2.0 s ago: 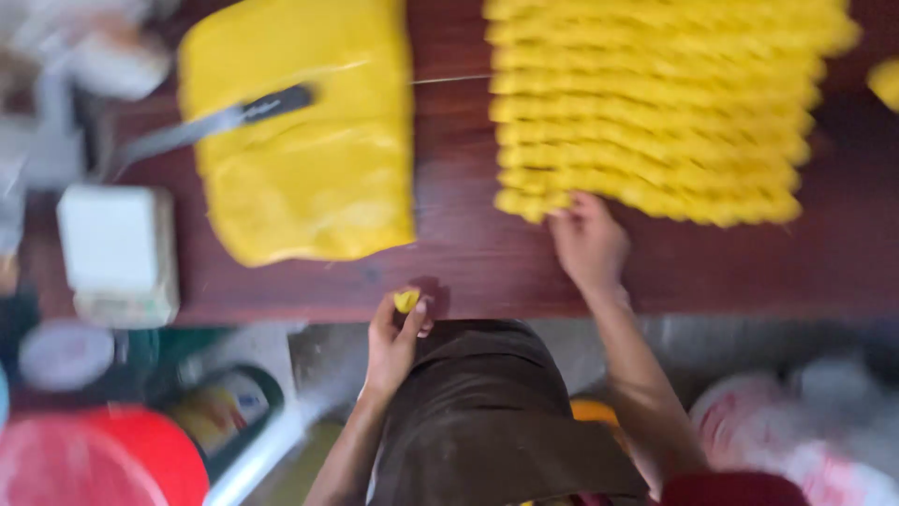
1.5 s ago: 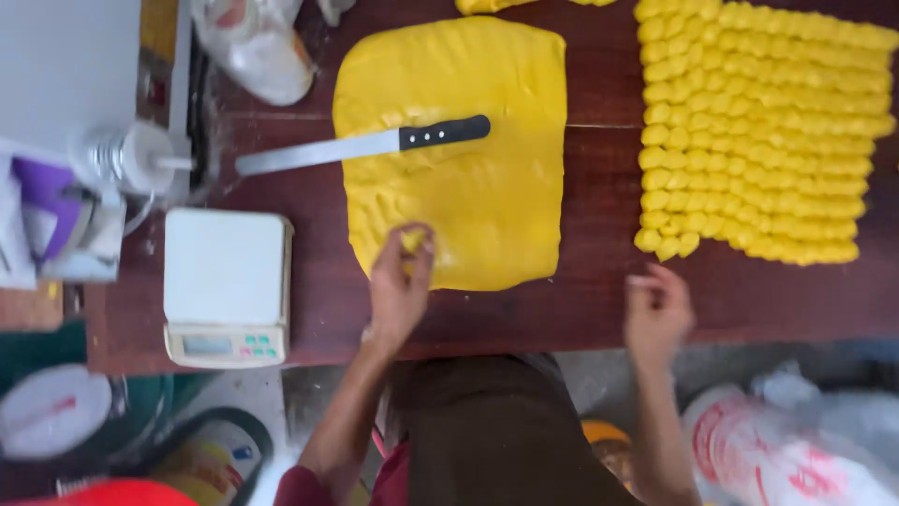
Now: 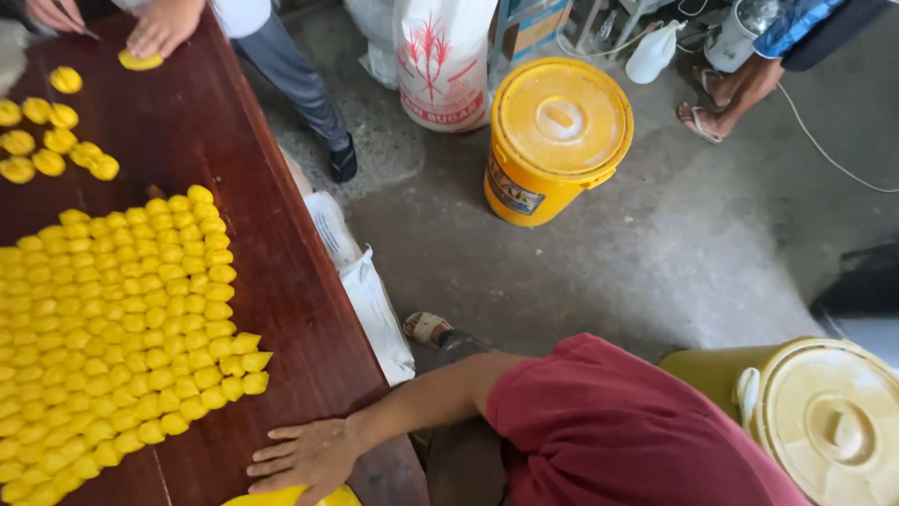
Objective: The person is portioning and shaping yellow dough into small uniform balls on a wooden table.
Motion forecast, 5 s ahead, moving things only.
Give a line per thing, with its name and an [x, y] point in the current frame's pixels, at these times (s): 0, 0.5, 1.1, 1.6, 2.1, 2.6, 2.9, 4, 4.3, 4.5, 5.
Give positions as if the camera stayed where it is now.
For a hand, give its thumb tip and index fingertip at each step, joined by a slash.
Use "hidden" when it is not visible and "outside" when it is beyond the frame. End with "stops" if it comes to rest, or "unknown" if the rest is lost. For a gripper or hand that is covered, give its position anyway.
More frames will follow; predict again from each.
right hand: outside/[251, 495] outside/[253, 501] outside/[250, 505] outside outside outside outside outside outside outside outside

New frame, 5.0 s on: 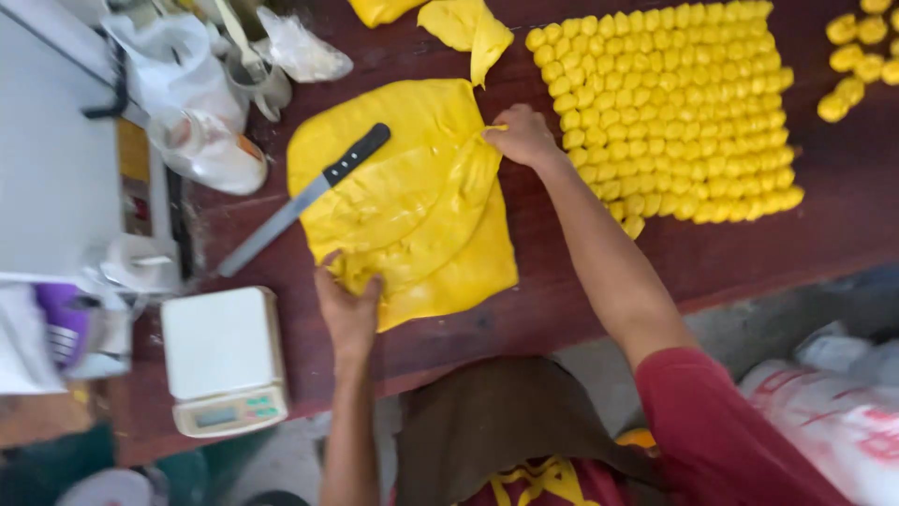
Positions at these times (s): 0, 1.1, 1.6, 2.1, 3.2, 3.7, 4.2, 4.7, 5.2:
long yellow dough strip: [442, 225] [581, 300] [567, 300] [567, 300] [567, 300] [567, 300] [575, 297] [584, 298] [593, 310]
small yellow dough piece: [337, 264] [468, 337] [570, 247] [593, 221] hidden [582, 263] hidden hidden hidden
small bunch of yellow dough balls: [629, 225] [629, 225] [606, 234] [617, 225] outside hidden hidden hidden [685, 138]
left hand: [380, 285]/[350, 259] [488, 347]/[474, 321] [575, 273]/[574, 239] [606, 240]/[594, 212] [519, 18]/outside [587, 268]/[588, 255] [479, 341]/[472, 318] [502, 338]/[482, 327] [551, 348]/[554, 323]
right hand: [495, 127]/[512, 105] [701, 315]/[695, 293] [608, 252]/[615, 226] [628, 233]/[629, 216] [549, 12]/outside [599, 266]/[591, 251] [502, 339]/[503, 329] [671, 302]/[696, 280] [673, 296]/[692, 276]

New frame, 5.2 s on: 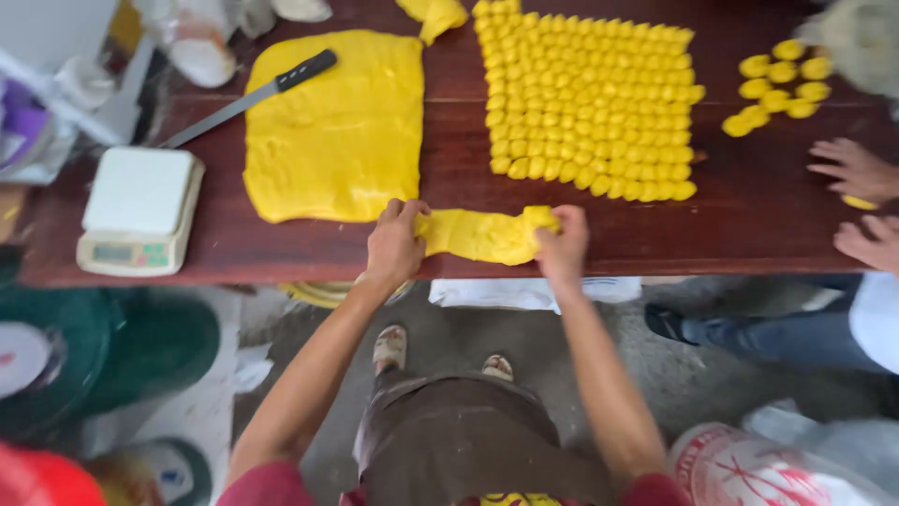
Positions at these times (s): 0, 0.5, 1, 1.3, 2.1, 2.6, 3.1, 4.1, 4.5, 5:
long yellow dough strip: [480, 235] [497, 241] [526, 243] [516, 229] [518, 224] [503, 231] [506, 227] [467, 235] [490, 222] [474, 235]
left hand: [417, 235]/[421, 206] [401, 242]/[401, 208] [441, 219]/[441, 199] [432, 255]/[432, 217] [435, 226]/[420, 209] [416, 233]/[415, 199] [412, 230]/[402, 200] [500, 243]/[505, 213] [518, 229]/[505, 195] [496, 230]/[490, 202]
right hand: [547, 228]/[565, 210] [519, 256]/[541, 229] [454, 235]/[460, 213] [463, 259]/[469, 225] [432, 198]/[452, 188] [417, 206]/[431, 212] [412, 199]/[428, 200] [518, 224]/[530, 213] [515, 187]/[532, 186] [496, 202]/[512, 199]

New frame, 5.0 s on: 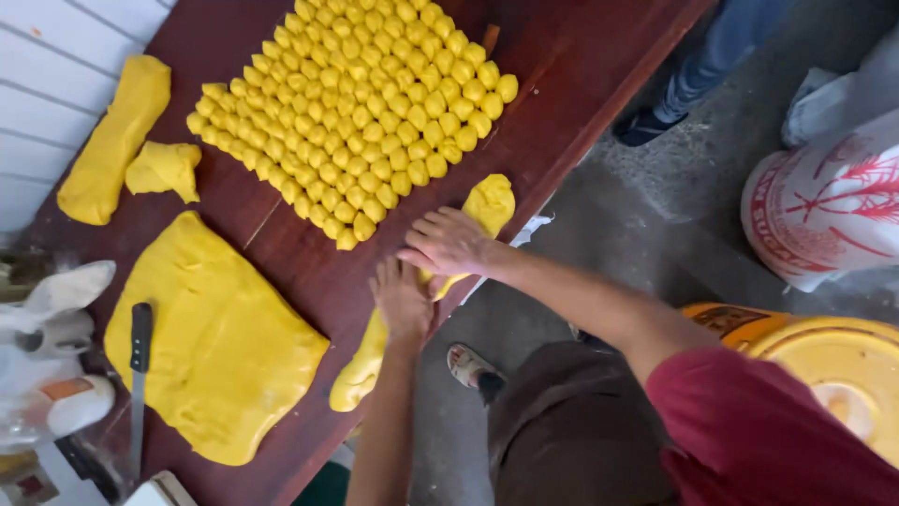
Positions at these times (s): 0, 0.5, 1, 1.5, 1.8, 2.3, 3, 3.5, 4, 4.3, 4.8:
long yellow dough strip: [426, 285] [414, 277] [422, 291] [422, 289] [417, 280] [422, 285] [429, 288] [439, 284] [466, 263] [438, 277] [387, 331]
left hand: [435, 271]/[407, 252] [460, 236]/[428, 206] [469, 234]/[443, 216] [477, 230]/[449, 218] [494, 232]/[465, 216] [507, 229]/[475, 218] [414, 285]/[409, 280] [426, 291]/[411, 281] unknown
right hand: [406, 268]/[416, 248] [491, 211]/[489, 177] [454, 187]/[471, 183] [454, 199]/[466, 191] [471, 203]/[475, 192] [481, 211]/[486, 206] [451, 250]/[449, 240] [487, 207]/[489, 197] [527, 235]/[515, 196] [515, 233]/[516, 218] [485, 258]/[467, 235]

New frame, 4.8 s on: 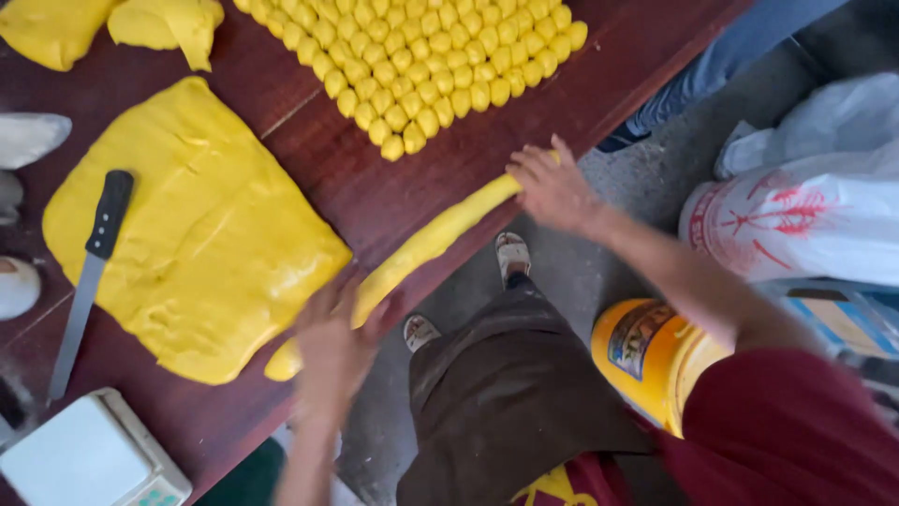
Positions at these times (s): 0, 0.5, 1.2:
long yellow dough strip: [421, 246] [470, 170] [448, 186]
left hand: [388, 302]/[361, 268] [485, 177]/[450, 142] [495, 173]/[465, 132]
right hand: [520, 193]/[509, 167] [474, 125]/[494, 60] [484, 149]/[491, 89]

